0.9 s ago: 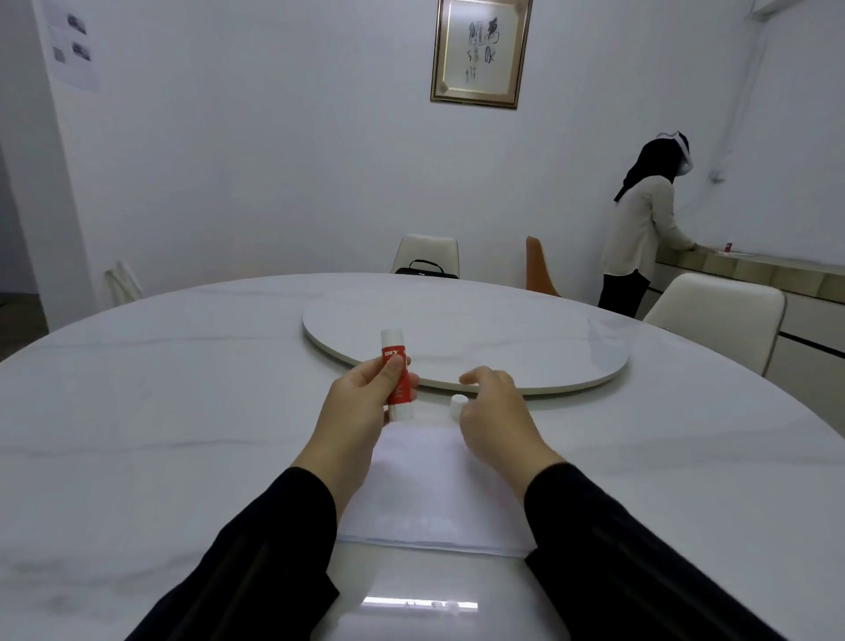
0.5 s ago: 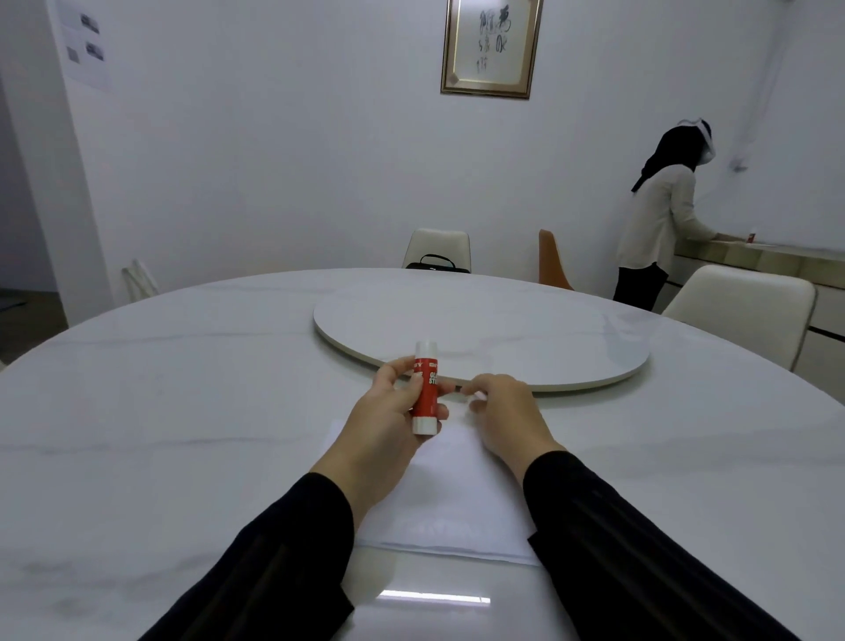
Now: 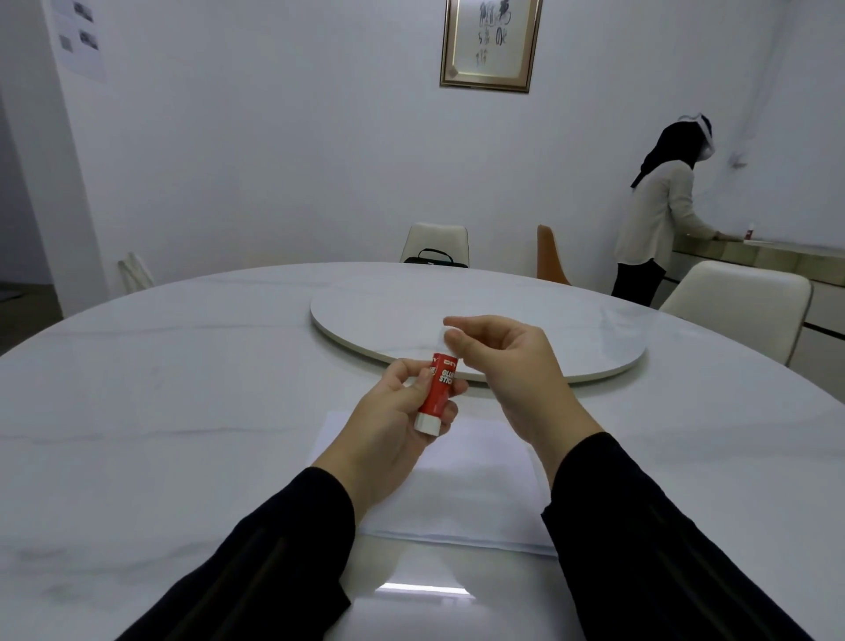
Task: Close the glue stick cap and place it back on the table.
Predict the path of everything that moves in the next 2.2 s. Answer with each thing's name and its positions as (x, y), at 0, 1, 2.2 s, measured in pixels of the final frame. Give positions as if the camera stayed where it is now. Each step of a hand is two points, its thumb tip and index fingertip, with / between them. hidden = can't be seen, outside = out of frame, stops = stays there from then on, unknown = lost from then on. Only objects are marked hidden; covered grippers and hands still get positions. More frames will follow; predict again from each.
white glue stick cap: (452, 334) (448, 341) (434, 338)
right hand: (445, 327)/(444, 317) (441, 325)/(442, 310) (425, 335)/(429, 322)

